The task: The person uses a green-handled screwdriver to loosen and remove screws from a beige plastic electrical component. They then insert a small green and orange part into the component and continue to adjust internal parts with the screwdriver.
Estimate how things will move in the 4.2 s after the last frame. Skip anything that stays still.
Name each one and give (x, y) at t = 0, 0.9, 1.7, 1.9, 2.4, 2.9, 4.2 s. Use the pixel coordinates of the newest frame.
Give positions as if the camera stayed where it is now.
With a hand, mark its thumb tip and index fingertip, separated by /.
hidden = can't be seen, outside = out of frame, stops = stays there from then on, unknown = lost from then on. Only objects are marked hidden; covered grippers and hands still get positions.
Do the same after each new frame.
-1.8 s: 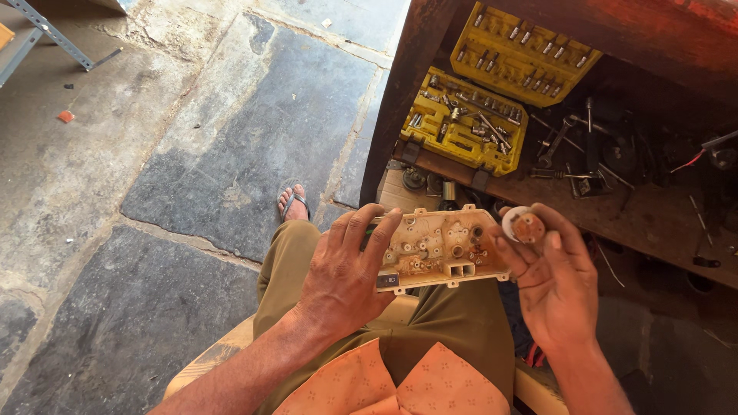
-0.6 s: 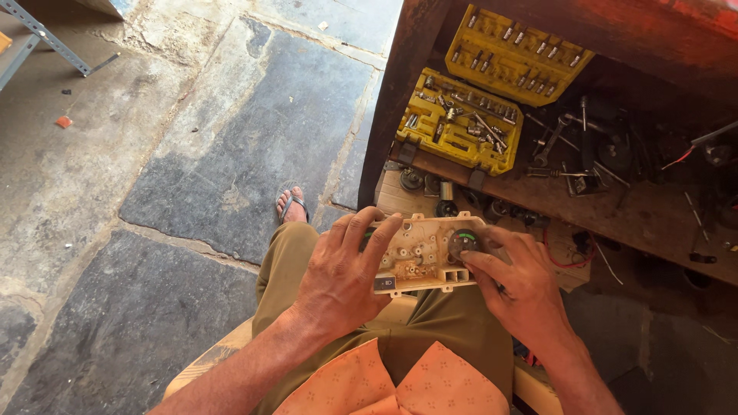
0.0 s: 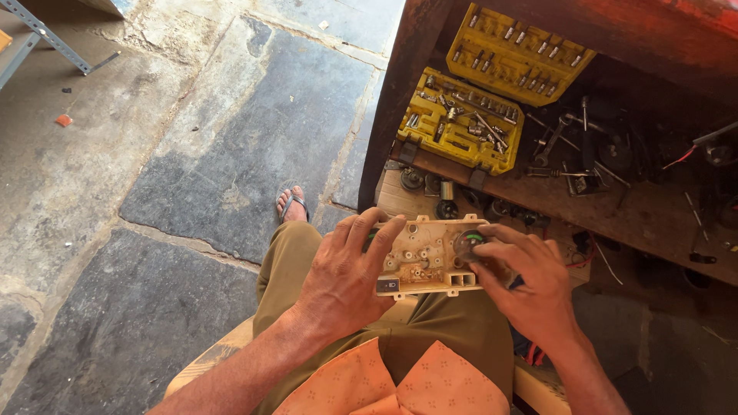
beige plastic instrument cluster housing: (422, 256) (422, 255) (422, 255) (422, 255) (421, 245) (405, 241) (394, 260)
small round green and orange gauge: (469, 244) (465, 242) (466, 239) (465, 240) (461, 229) (445, 226) (418, 242)
left hand: (389, 297)/(399, 218) (389, 297)/(401, 219) (391, 296)/(401, 219) (393, 296)/(400, 219) (390, 285)/(388, 207) (378, 281)/(387, 200) (390, 303)/(421, 249)
right hand: (476, 271)/(479, 249) (473, 266)/(475, 248) (474, 263)/(474, 247) (473, 263)/(472, 246) (502, 238)/(497, 218) (488, 243)/(465, 235) (467, 255)/(450, 239)

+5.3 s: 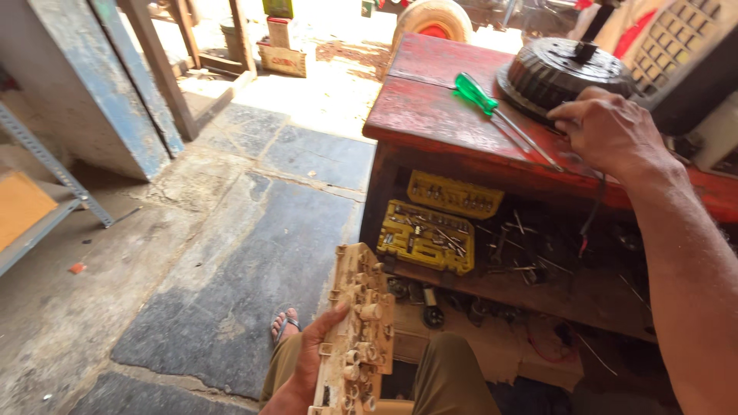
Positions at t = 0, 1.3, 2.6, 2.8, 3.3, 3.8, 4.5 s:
beige plastic instrument cluster housing: (355, 334) (368, 348) (402, 372) (405, 380) stops
left hand: (345, 306)/(377, 306) (356, 320)/(390, 320) (378, 357)/(417, 355) (385, 365)/(422, 362) (377, 369)/(417, 372) (371, 371)/(413, 379) (380, 373)/(421, 377)
right hand: (557, 125)/(553, 116) (532, 146)/(535, 139) (467, 347)/(471, 336) (462, 350)/(467, 338) (458, 352)/(464, 339) (455, 352)/(460, 337) (456, 356)/(457, 341)

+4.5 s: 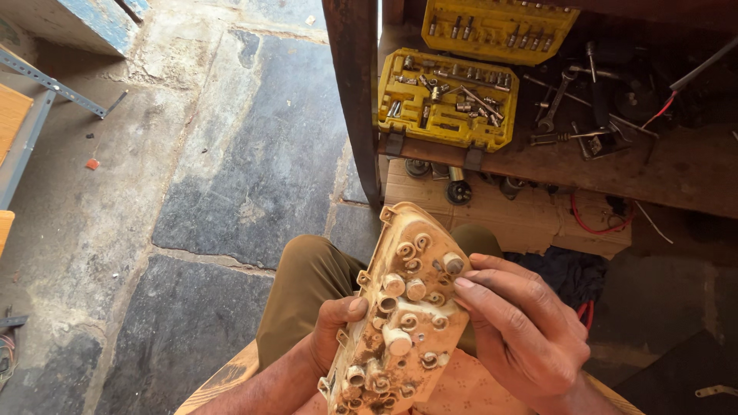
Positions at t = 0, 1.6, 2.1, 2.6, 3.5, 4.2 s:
green-handled screwdriver: hidden hidden hidden hidden (655, 311) (640, 314)
left hand: (362, 303)/(421, 298) (390, 321)/(427, 263) (363, 293)/(422, 286) (368, 289)/(423, 278) (377, 277)/(426, 269) (382, 285)/(433, 277)
right hand: (463, 295)/(465, 280) (465, 266)/(473, 260) outside outside (561, 283)/(572, 267) (552, 286)/(563, 271)

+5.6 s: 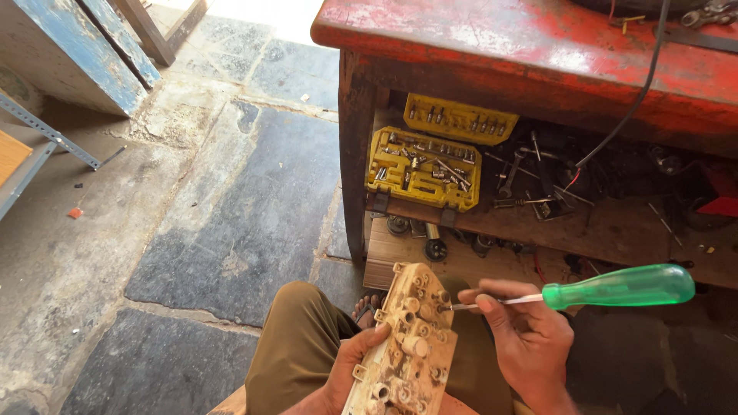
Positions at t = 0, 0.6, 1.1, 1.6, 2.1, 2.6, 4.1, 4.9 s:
green-handled screwdriver: (572, 295) (570, 284) (569, 284) (569, 316) (575, 321) (571, 314) (673, 251) (589, 8)
left hand: (385, 329)/(426, 325) (389, 330)/(429, 328) (391, 334)/(427, 329) (389, 332)/(430, 336) (385, 332)/(429, 334) (384, 331)/(427, 333) (391, 337)/(433, 343) (380, 324)/(422, 332)
right hand: (484, 300)/(484, 282) (487, 294)/(491, 283) (494, 293)/(497, 279) (487, 307)/(498, 298) (484, 310)/(491, 293) (474, 309)/(482, 282) (630, 236)/(620, 219) (607, 6)/(609, 2)

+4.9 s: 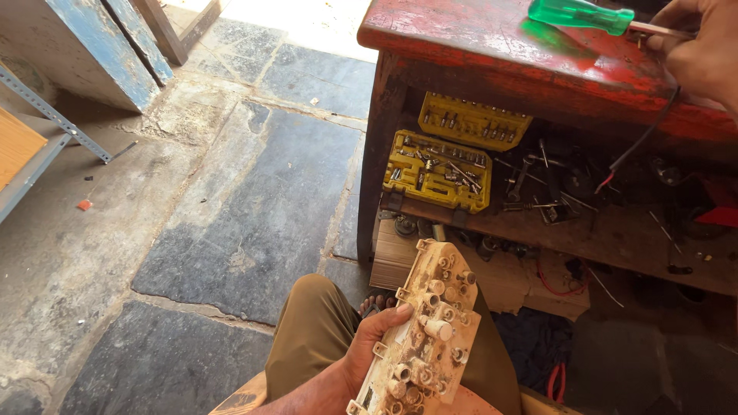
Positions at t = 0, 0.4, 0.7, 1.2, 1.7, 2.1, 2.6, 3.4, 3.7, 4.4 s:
green-handled screwdriver: (611, 21) (594, 27) (585, 26) (579, 27) (575, 22) (575, 20) (640, 7) (529, 365) (511, 301) (495, 277)
left hand: (406, 309)/(445, 318) (406, 308)/(444, 320) (405, 307)/(443, 315) (408, 309)/(444, 320) (406, 308)/(446, 319) (406, 309)/(445, 321) (399, 300)/(444, 308) (396, 324)/(438, 312) (400, 325)/(437, 312) (415, 339)/(446, 305)
right hand: (628, 20)/(630, 17) (618, 30)/(625, 11) (622, 35)/(615, 19) (613, 28)/(617, 20) (608, 28)/(608, 14) (594, 30)/(590, 17) (642, 26)/(642, 31) (480, 338)/(481, 319) (479, 344)/(479, 330) (475, 346)/(483, 334)

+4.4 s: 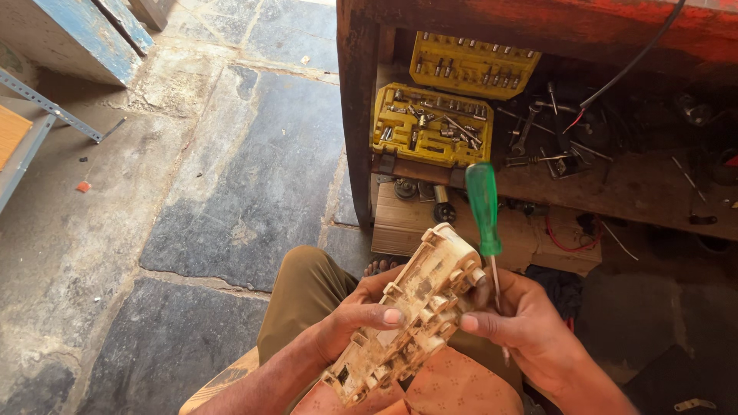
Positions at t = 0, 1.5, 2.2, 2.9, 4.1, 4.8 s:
beige plastic instrument cluster housing: (406, 314) (406, 314) (415, 320) (431, 301) (436, 299) (435, 295)
green-handled screwdriver: (489, 240) (624, 368) (584, 368) (587, 288) (583, 280) (585, 255)
left hand: (392, 314)/(433, 273) (383, 287)/(429, 292) (391, 293)/(437, 302) (407, 287)/(446, 284) (404, 289)/(438, 285) (403, 287)/(435, 284)
right hand: (465, 315)/(476, 301) (542, 331)/(551, 317) (501, 336)/(522, 315) (508, 284)/(515, 280) (488, 284)/(493, 272) (527, 272)/(513, 239)

